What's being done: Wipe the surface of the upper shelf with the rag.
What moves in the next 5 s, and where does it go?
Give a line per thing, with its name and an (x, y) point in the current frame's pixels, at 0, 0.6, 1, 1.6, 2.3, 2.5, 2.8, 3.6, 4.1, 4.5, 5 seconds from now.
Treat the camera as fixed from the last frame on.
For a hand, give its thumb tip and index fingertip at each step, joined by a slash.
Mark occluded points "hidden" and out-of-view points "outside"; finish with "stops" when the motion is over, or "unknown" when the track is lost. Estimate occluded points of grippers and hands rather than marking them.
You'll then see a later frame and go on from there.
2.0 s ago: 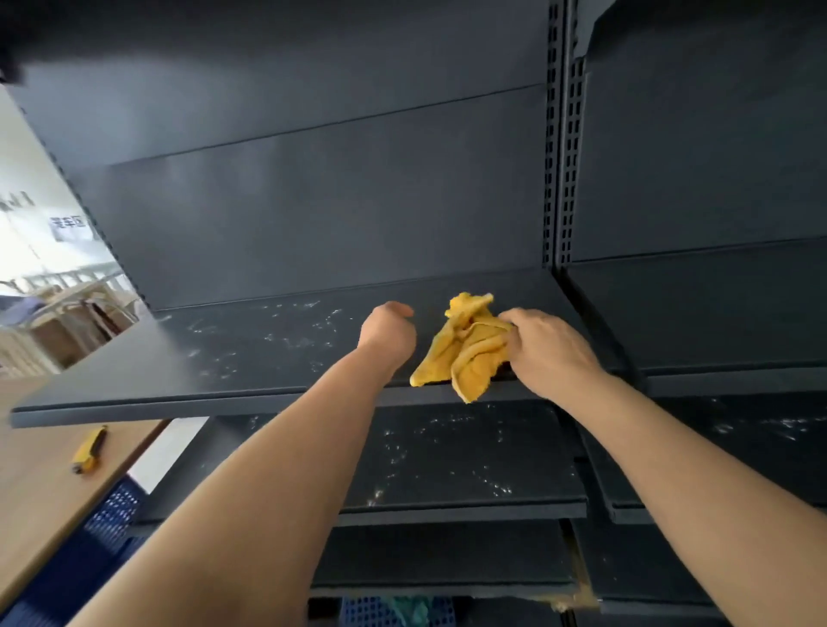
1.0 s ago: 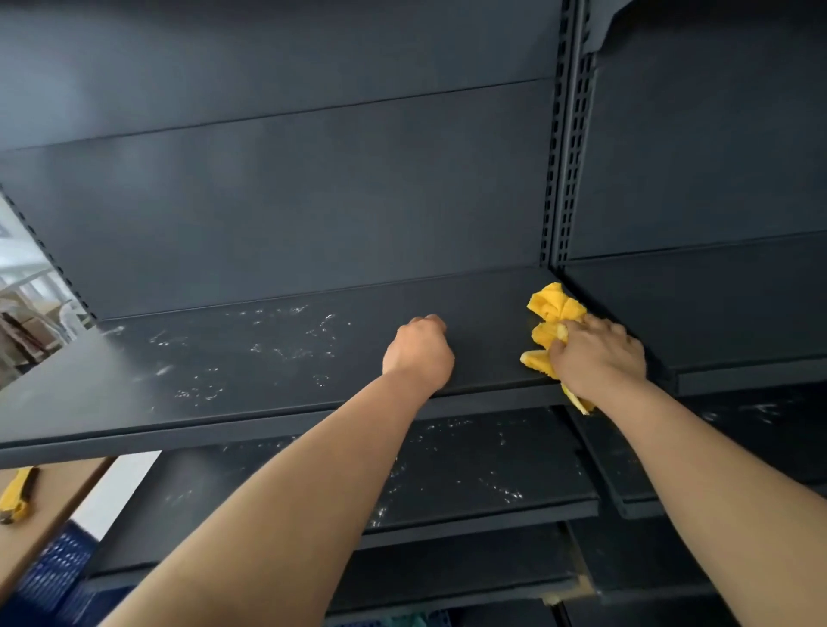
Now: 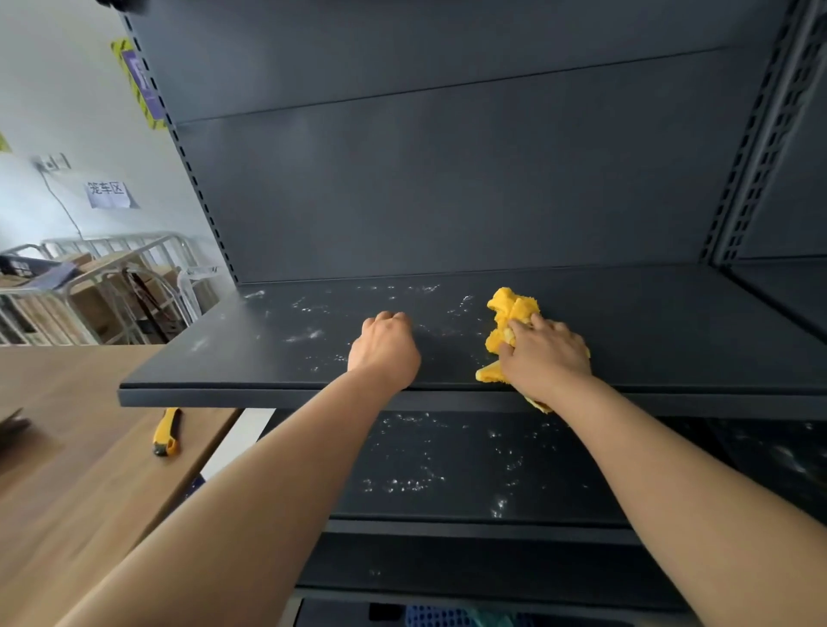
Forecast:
yellow rag: (509, 336) (499, 295) (486, 286) (408, 290) (319, 312) (327, 318) (361, 322) (448, 327) (510, 334) (430, 338) (291, 339)
left hand: (391, 346)/(403, 324) (378, 310)/(390, 295) (344, 307)/(351, 301) (289, 308)/(299, 303) (255, 308)/(262, 305) (289, 304)/(299, 300) (319, 309)/(330, 312) (462, 310)/(466, 314) (547, 344)/(528, 324) (445, 340)/(440, 319) (300, 341)/(304, 314)
right hand: (504, 338)/(514, 325) (497, 295)/(504, 282) (483, 283)/(492, 272) (404, 289)/(408, 280) (319, 311)/(325, 307) (328, 319)/(334, 314) (360, 324)/(370, 315) (594, 354)/(565, 329) (619, 366)/(585, 338) (512, 359)/(483, 339) (379, 350)/(359, 337)

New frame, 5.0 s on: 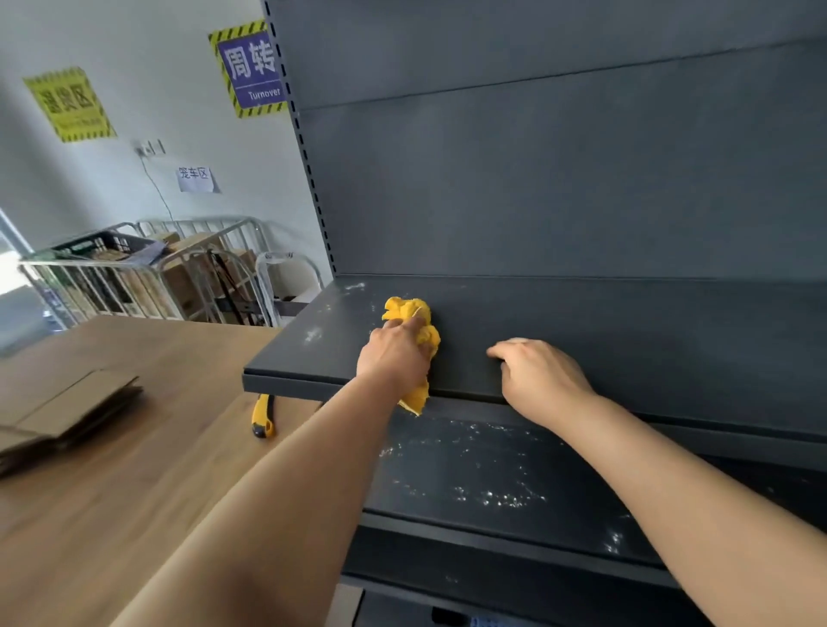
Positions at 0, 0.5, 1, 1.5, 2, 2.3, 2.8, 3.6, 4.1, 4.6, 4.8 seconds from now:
yellow rag: (411, 339) (318, 334) (287, 338) (390, 348) (487, 339) (489, 313) (445, 291) (335, 286) (294, 312) (352, 334) (410, 340)
left hand: (422, 341)/(423, 313) (325, 332)/(326, 319) (296, 338)/(294, 328) (404, 352)/(400, 324) (505, 340)/(503, 319) (506, 314)/(508, 297) (448, 296)/(455, 277) (335, 297)/(339, 285) (306, 322)/(304, 312) (369, 346)/(365, 326) (422, 351)/(426, 325)
right hand: (514, 360)/(488, 343) (406, 352)/(388, 347) (399, 350)/(394, 359) (495, 361)/(485, 369) (570, 359)/(554, 354) (555, 340)/(540, 339) (476, 316)/(471, 314) (400, 318)/(403, 316) (442, 332)/(450, 352) (525, 370)/(507, 376) (591, 391)/(560, 389)

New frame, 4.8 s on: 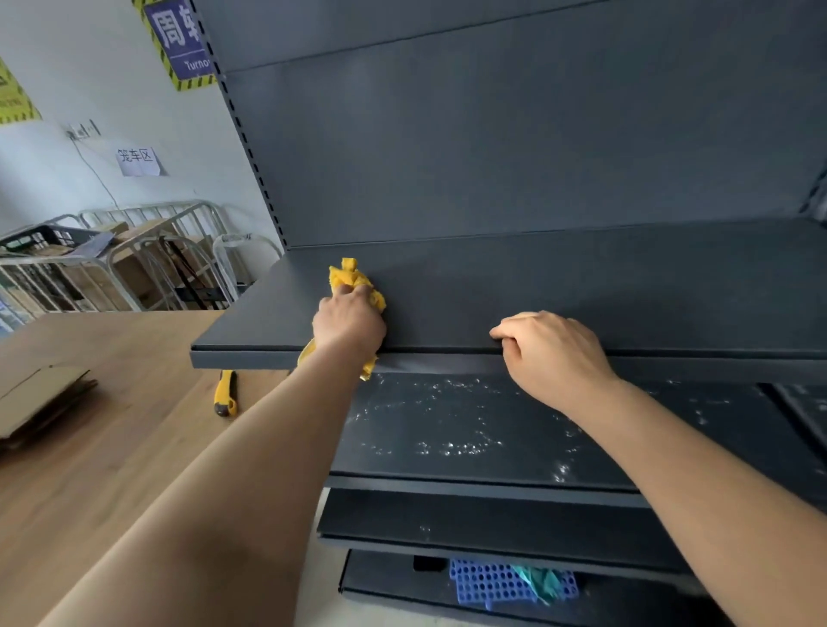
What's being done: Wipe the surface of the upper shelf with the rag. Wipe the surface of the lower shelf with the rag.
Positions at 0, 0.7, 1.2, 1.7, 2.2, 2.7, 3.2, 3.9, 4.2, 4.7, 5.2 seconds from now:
yellow rag: (353, 304) (529, 326) (460, 432) (342, 562) (319, 554) (343, 443) (353, 442) (344, 426) (352, 417) (371, 392) (423, 400)
left hand: (364, 313)/(368, 288) (544, 323)/(550, 301) (469, 444)/(483, 415) (344, 520)/(364, 529) (281, 461)/(288, 464) (312, 443)/(317, 426) (380, 439)/(355, 423) (357, 430)/(348, 406) (378, 408)/(348, 391) (390, 387)/(376, 364) (442, 398)/(444, 377)
right hand: (517, 332)/(492, 335) (637, 394)/(608, 386) (544, 490)/(520, 480) (371, 552)/(390, 529) (400, 510)/(396, 512) (373, 456)/(369, 454) (412, 454)/(404, 443) (414, 437)/(412, 428) (418, 427)/(416, 422) (445, 418)/(442, 413) (466, 426)/(462, 419)

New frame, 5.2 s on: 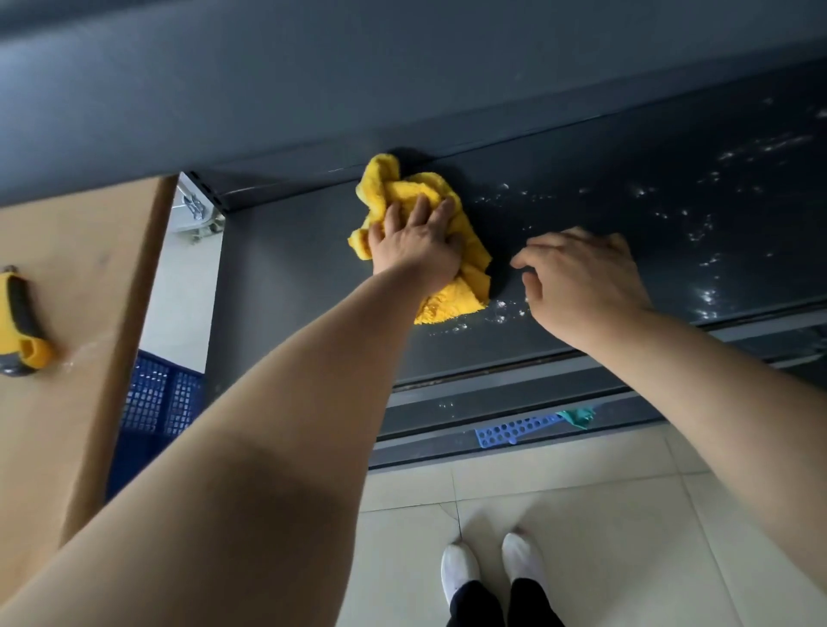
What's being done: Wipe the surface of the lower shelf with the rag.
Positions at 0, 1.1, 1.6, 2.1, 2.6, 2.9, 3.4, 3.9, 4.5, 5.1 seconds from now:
yellow rag: (421, 240) (340, 317) (443, 273) (476, 223) (536, 198) (612, 186) (686, 205) (615, 234) (468, 290) (586, 283)
left hand: (458, 229)/(447, 191) (371, 303)/(342, 274) (478, 261)/(444, 231) (506, 198)/(477, 172) (575, 179)/(548, 149) (656, 168)/(629, 139) (736, 195)/(714, 156) (657, 233)/(637, 195) (505, 280)/(476, 249) (627, 264)/(581, 236)
right hand: (528, 265)/(511, 255) (552, 293)/(540, 263) (665, 260)/(640, 236) (713, 242)/(688, 216) (739, 238)/(702, 218) outside/(781, 213) outside/(814, 242) (765, 284)/(728, 258) (707, 317)/(672, 282) outside/(823, 246)

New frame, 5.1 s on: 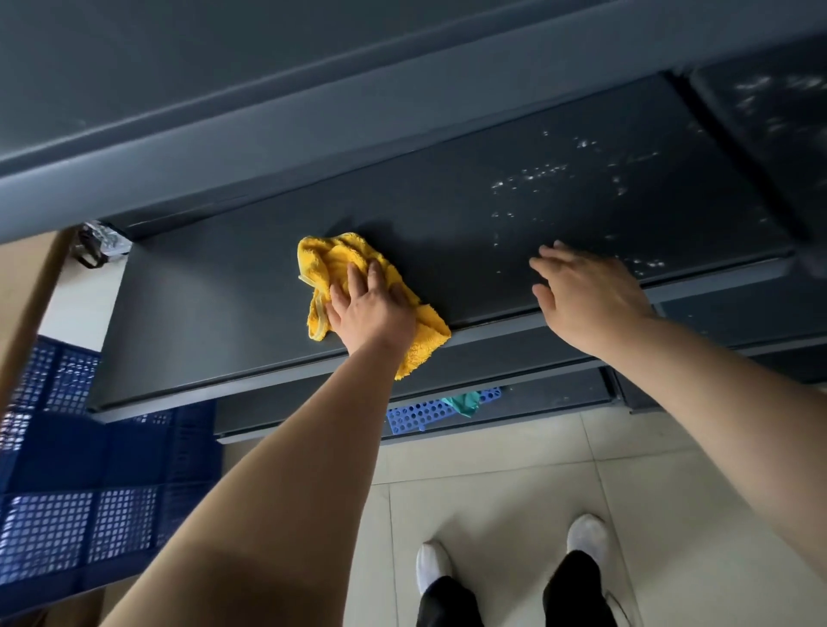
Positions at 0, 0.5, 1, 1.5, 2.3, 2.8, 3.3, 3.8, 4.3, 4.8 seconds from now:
yellow rag: (366, 297) (463, 265) (576, 240) (709, 223) (552, 256) (494, 242) (493, 194) (545, 172) (633, 152) (709, 205)
left hand: (392, 282)/(368, 258) (493, 254)/(466, 225) (610, 231)/(585, 197) (724, 243)/(751, 182) (561, 262)/(562, 224) (520, 229)/(500, 203) (518, 186)/(506, 154) (576, 149)/(564, 121) (670, 139)/(672, 109) (746, 202)/(757, 167)
right hand: (537, 283)/(536, 264) (673, 262)/(658, 243) (763, 257)/(736, 227) outside (760, 266)/(721, 241) (698, 254)/(671, 231) (730, 232)/(715, 201) (797, 216)/(780, 193) (806, 204)/(786, 168) outside

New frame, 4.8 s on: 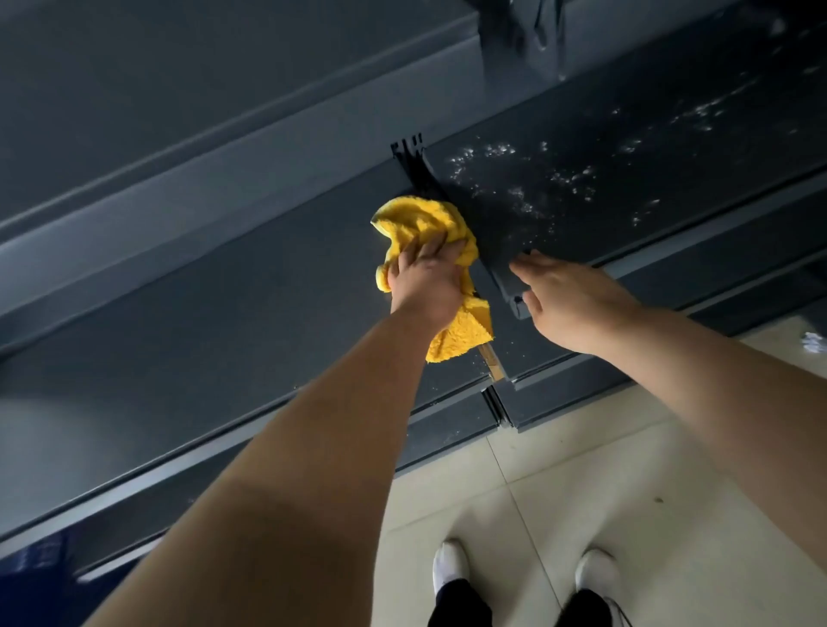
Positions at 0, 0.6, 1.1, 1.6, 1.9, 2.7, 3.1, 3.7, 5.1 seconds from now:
yellow rag: (432, 269) (333, 358) (188, 431) (307, 381) (409, 334) (514, 256) (510, 233) (475, 185) (624, 116)
left hand: (454, 264)/(461, 231) (332, 365)/(351, 324) (179, 436)/(202, 392) (314, 388)/(335, 341) (415, 338)/(433, 295) (545, 249)/(499, 221) (533, 236)/(516, 200) (495, 174)/(475, 150) (655, 121)/(646, 91)
right hand: (526, 289)/(512, 257) (441, 343)/(419, 309) (360, 395)/(353, 365) (434, 365)/(424, 330) (554, 320)/(543, 278) (650, 271)/(624, 229) (656, 242)/(633, 209) (658, 214)/(629, 196) (785, 163)/(732, 142)

